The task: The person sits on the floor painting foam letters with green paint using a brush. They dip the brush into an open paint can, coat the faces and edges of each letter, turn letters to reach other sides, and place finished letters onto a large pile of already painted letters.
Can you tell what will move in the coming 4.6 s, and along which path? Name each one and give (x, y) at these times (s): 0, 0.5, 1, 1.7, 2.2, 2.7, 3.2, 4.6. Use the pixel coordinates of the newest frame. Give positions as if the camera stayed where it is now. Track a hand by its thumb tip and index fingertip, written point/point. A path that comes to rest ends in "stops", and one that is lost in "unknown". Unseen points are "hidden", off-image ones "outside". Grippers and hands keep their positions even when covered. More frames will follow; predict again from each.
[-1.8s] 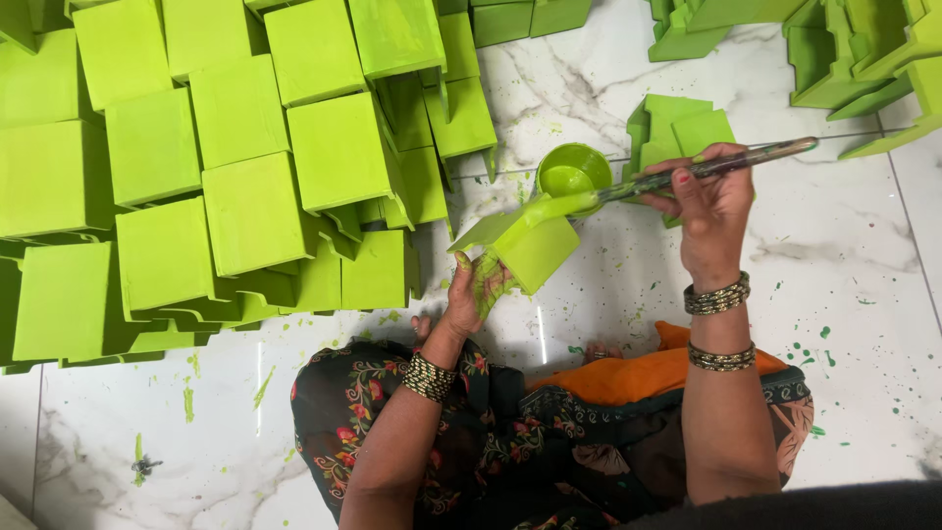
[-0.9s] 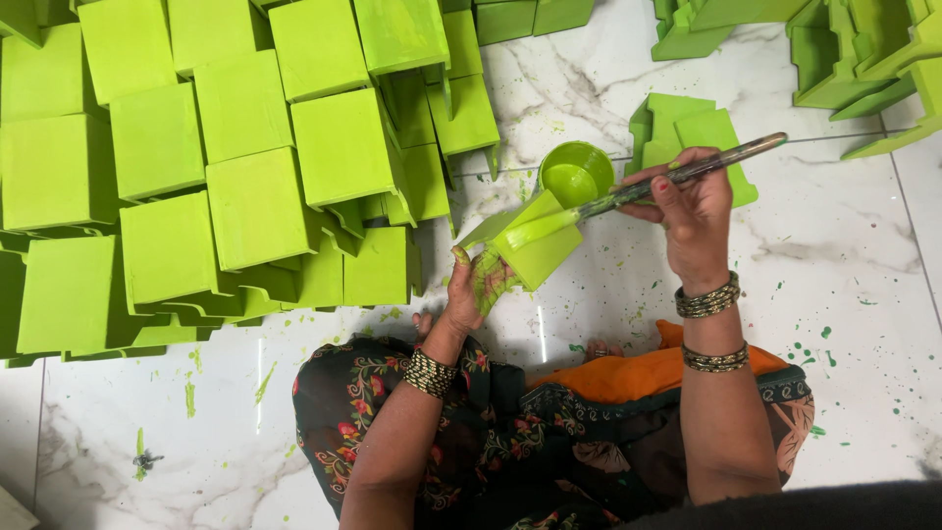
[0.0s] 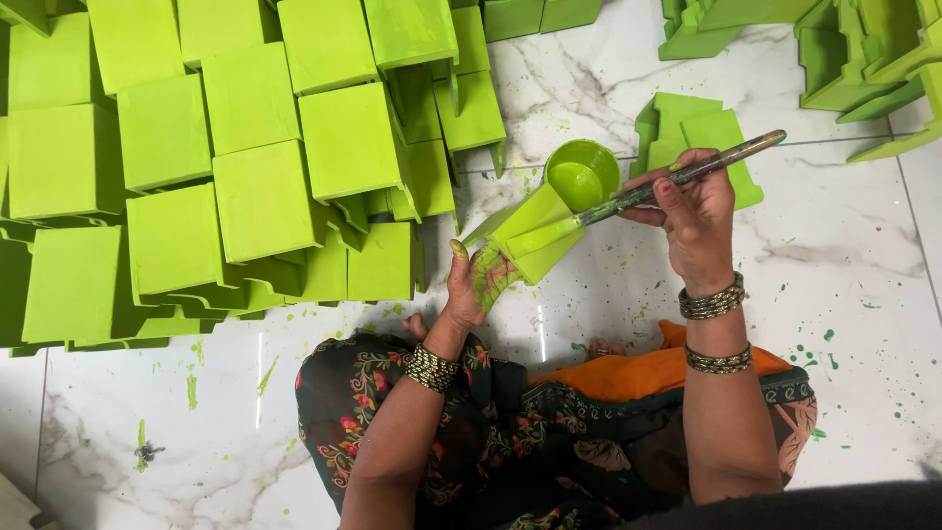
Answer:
long-handled paintbrush: (646, 191) (726, 164) (647, 193) (731, 166) (661, 186) (695, 178) (686, 181) (697, 185)
left hand: (451, 240)/(513, 232) (450, 240)/(511, 232) (447, 237)/(509, 231) (446, 240)/(508, 231) (448, 240)/(511, 229) (437, 239)/(501, 227) (438, 239)/(501, 228) (428, 238)/(495, 225)
right hand: (661, 178)/(676, 168) (720, 154)/(745, 154) (661, 181)/(676, 168) (734, 153)/(753, 155) (669, 173)/(686, 162) (717, 165)/(730, 154) (691, 167)/(713, 159) (713, 172)/(729, 166)

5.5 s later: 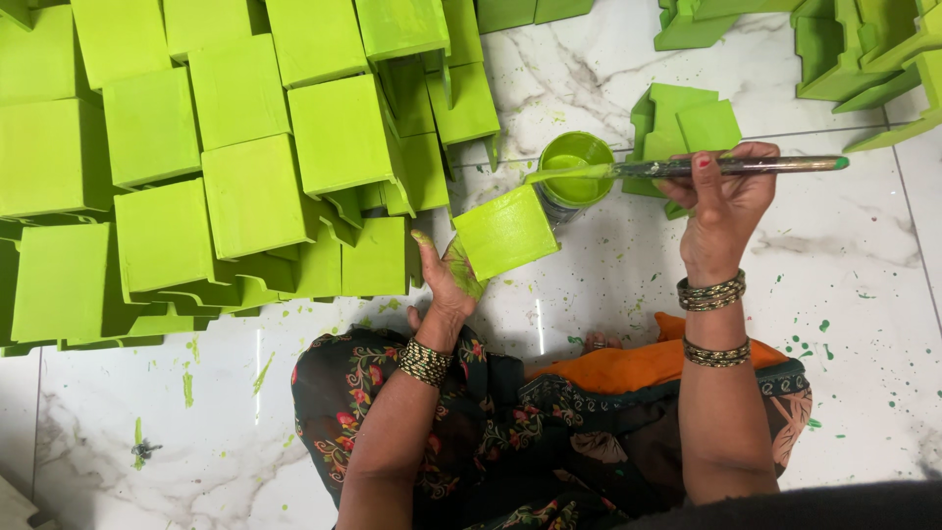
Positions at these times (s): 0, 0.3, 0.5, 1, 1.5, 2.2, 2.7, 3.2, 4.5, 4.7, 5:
green three-sided foam piece: (503, 234) (499, 227) (496, 226) (508, 247) (512, 247) (511, 246) (511, 243) (508, 246) (495, 220) stops
long-handled paintbrush: (687, 168) (697, 175) (702, 180) (664, 175) (623, 194) (644, 194) (699, 170) (623, 197) (626, 217) (612, 224) (574, 243)
left hand: (410, 234)/(484, 214) (402, 229)/(479, 206) (403, 235)/(475, 213) (411, 235)/(482, 218) (410, 234)/(479, 217) (410, 232)/(479, 218) (409, 233)/(479, 215) (410, 231)/(480, 217) (439, 227)/(490, 197) (433, 227)/(487, 194) (438, 222)/(486, 190)
right hand: (705, 152)/(731, 153) (710, 155)/(734, 161) (710, 164)/(736, 163) (671, 172)/(693, 160) (612, 204)/(637, 176) (629, 203)/(653, 180) (672, 170)/(706, 161) (607, 204)/(632, 184) (590, 221)/(613, 206) (585, 220)/(618, 211) (547, 242)/(571, 237)

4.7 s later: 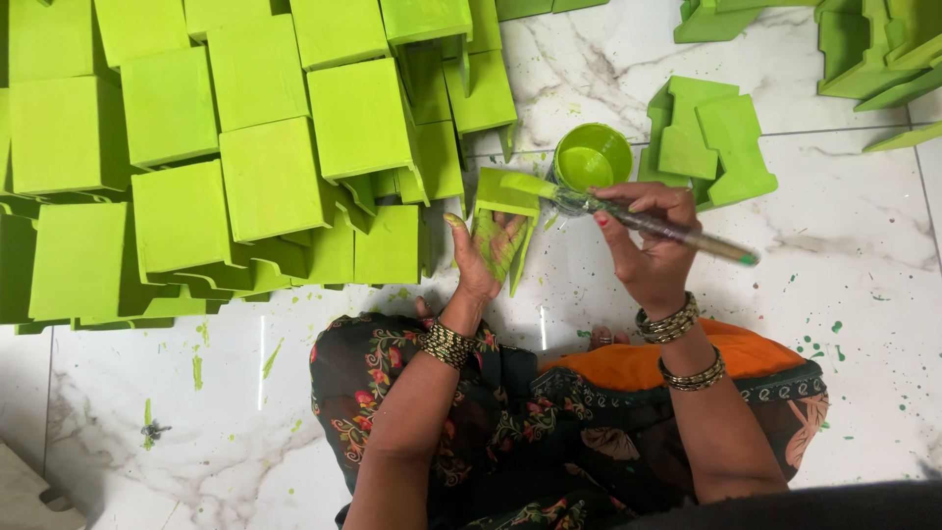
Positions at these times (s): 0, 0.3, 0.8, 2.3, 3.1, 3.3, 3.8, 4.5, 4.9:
green three-sided foam piece: (508, 211) (501, 208) (502, 208) (506, 205) (506, 204) (508, 204) (505, 204) (502, 200) (502, 190)
long-handled paintbrush: (630, 218) (590, 236) (562, 243) (590, 220) (585, 231) (593, 234) (596, 224) (694, 174) (638, 178)
right hand: (602, 214)/(637, 205) (563, 235)/(588, 230) (538, 243)/(559, 239) (575, 224)/(592, 217) (559, 231)/(575, 229) (564, 230)/(577, 229) (577, 227)/(594, 220) (665, 171)/(690, 161) (616, 181)/(629, 170)

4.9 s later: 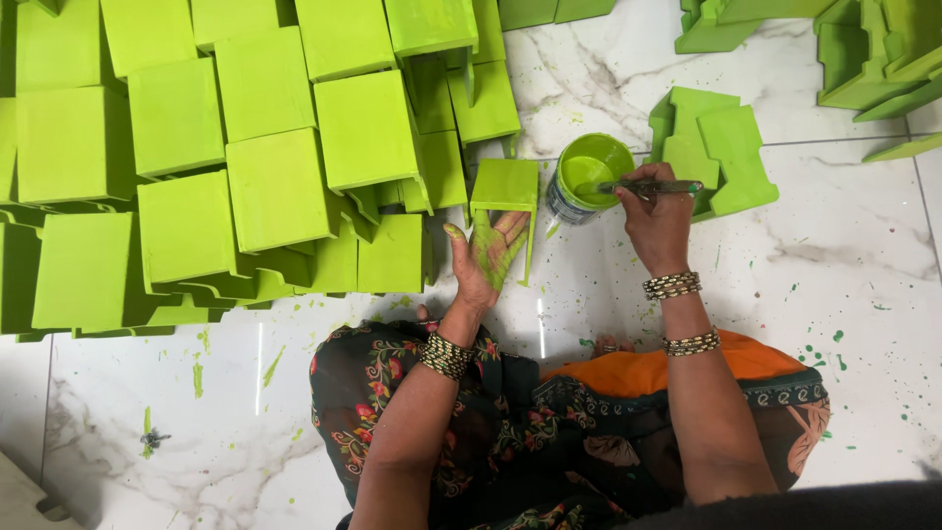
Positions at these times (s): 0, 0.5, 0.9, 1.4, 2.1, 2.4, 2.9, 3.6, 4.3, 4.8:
green three-sided foam piece: (505, 199) (510, 202) (519, 211) (535, 234) stops
long-handled paintbrush: (640, 187) (698, 181) (709, 183) (771, 173) (659, 193) (718, 179) (681, 188) (719, 183) (687, 240) (654, 279)
left hand: (442, 227)/(491, 190) (441, 223)/(498, 198) (437, 226)/(497, 214) (424, 222)/(498, 215) (425, 229)/(494, 221) (420, 231)/(490, 223) (422, 229)/(497, 214) (422, 230)/(498, 211) (420, 229)/(496, 214) (419, 226)/(489, 220)
right hand: (618, 190)/(631, 179) (664, 183)/(684, 169) (687, 184)/(711, 167) (744, 174)/(803, 157) (666, 190)/(700, 159) (711, 171)/(756, 154) (675, 188)/(716, 163) (701, 180)/(743, 171) (662, 232)/(704, 231) (636, 275)/(677, 280)

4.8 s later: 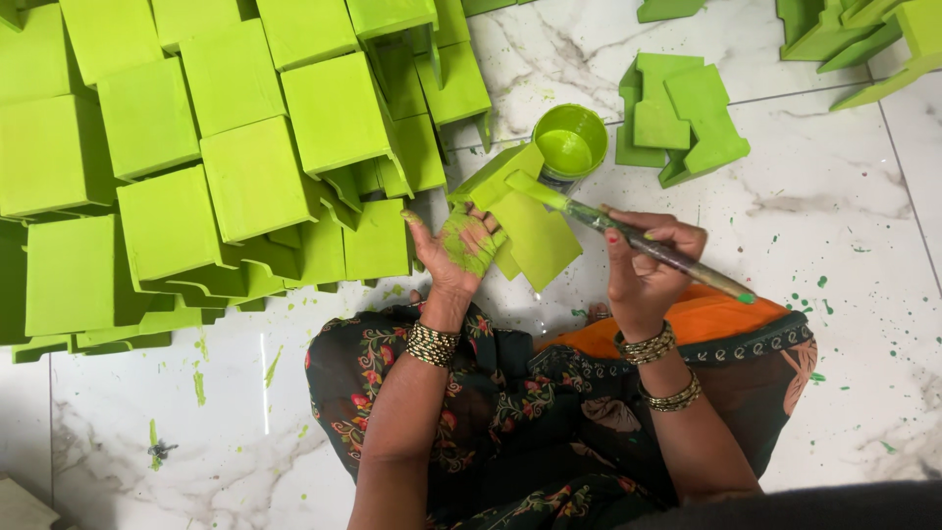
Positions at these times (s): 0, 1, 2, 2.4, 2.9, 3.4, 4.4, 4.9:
green three-sided foam piece: (520, 212) (517, 212) (500, 194) (490, 183) (479, 175) (476, 172) (480, 184) (485, 203)
long-handled paintbrush: (631, 237) (635, 272) (592, 310) (573, 325) (605, 312) (593, 316) (694, 148) (627, 138)
left hand: (402, 214)/(470, 203) (407, 213)/(477, 196) (412, 218)/(475, 181) (433, 227)/(468, 178) (438, 234)/(464, 178) (451, 250)/(456, 180) (393, 232)/(450, 203) (392, 227)/(447, 193)
right hand: (614, 235)/(653, 235) (620, 271)/(650, 269) (570, 303)/(595, 303) (550, 312)/(575, 319) (578, 302)/(606, 303) (568, 307)/(596, 308) (664, 145)/(686, 133) (609, 137)/(615, 129)

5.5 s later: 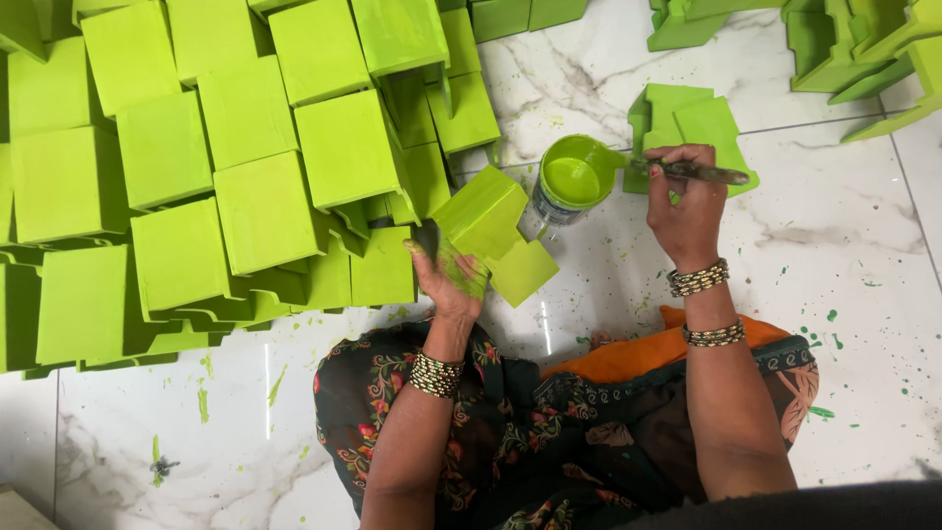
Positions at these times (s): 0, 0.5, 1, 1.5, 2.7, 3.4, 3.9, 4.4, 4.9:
long-handled paintbrush: (671, 168) (717, 176) (725, 177) (650, 204) (638, 215) (628, 224) (674, 210) (674, 217) (624, 245)
right hand: (654, 166)/(669, 159) (684, 171)/(714, 160) (696, 170)/(725, 169) (648, 199)/(666, 186) (628, 212)/(648, 199) (616, 221)/(637, 206) (660, 208)/(680, 199) (650, 211)/(674, 202) (609, 242)/(626, 232)

